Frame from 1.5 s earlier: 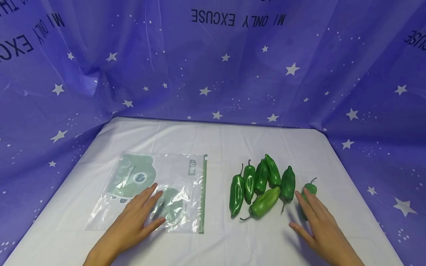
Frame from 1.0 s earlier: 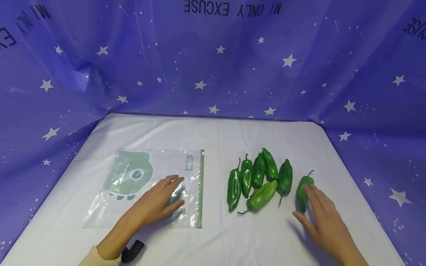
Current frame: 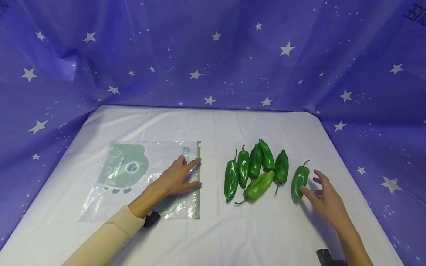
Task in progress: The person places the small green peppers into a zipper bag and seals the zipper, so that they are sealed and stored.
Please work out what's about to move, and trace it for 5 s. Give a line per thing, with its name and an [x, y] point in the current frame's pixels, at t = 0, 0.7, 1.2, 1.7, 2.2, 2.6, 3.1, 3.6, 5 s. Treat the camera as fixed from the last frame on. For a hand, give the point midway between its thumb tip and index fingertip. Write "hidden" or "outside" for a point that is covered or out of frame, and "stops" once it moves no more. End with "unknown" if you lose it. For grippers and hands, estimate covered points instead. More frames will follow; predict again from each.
clear zipper bag with green cartoon print: [146, 180] [146, 180] [148, 179] [151, 179] [153, 177] [154, 175] [155, 176] [155, 175] [152, 179]
right hand: [310, 179] [304, 178] [303, 178] [303, 179] [304, 178] [304, 178] [304, 178] [305, 179] [297, 178]

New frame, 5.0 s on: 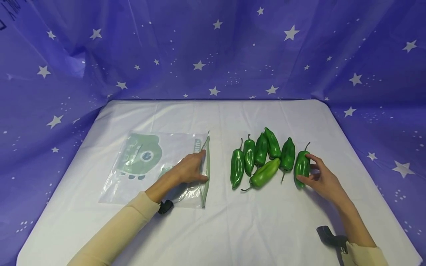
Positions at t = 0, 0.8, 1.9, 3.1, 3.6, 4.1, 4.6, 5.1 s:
small green pepper: [302, 168] [297, 166] [266, 164] [214, 166] [210, 166] [210, 166] [210, 167] [207, 167]
left hand: [206, 165] [203, 161] [204, 162] [203, 161] [205, 162] [203, 161] [202, 161] [201, 157]
right hand: [303, 166] [300, 163] [268, 161] [212, 164] [207, 164] [208, 164] [207, 164] [204, 166]

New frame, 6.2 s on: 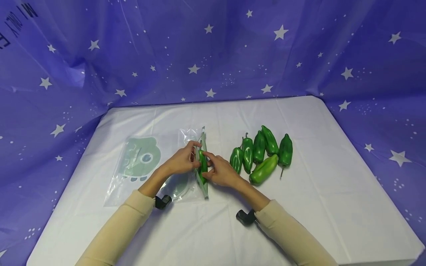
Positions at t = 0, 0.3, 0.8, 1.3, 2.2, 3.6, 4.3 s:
left hand: [199, 155] [198, 155] [196, 153] [190, 152] [187, 156] [191, 154] [192, 154]

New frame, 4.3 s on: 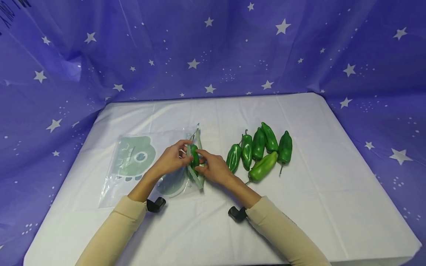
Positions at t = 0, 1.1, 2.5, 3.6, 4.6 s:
small green pepper: [194, 161] [184, 162] stops
right hand: [194, 159] [252, 139] [286, 145] [286, 147] [291, 144]

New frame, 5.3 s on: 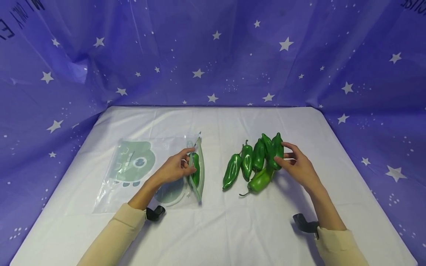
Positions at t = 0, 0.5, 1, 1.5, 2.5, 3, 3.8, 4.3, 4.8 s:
small dark green pepper: [276, 151] [265, 152] [244, 154] [216, 156] [201, 164] [199, 164] [196, 164] [194, 164] [192, 166]
right hand: [278, 151] [267, 152] [244, 154] [215, 157] [200, 164] [198, 163] [196, 163] [194, 164] [191, 165]

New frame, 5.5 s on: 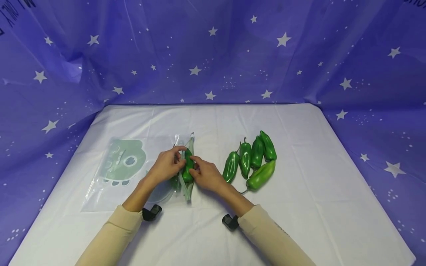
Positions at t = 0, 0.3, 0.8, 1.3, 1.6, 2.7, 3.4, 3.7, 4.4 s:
small dark green pepper: [188, 166] [187, 166] [185, 166] [184, 166] [183, 166] [181, 168] [173, 174] stops
left hand: [185, 155] [184, 156] [182, 158] [179, 159] stops
right hand: [188, 164] [186, 164] [184, 165] [182, 165] [181, 166] [180, 166] [180, 168] [189, 162] [276, 136]

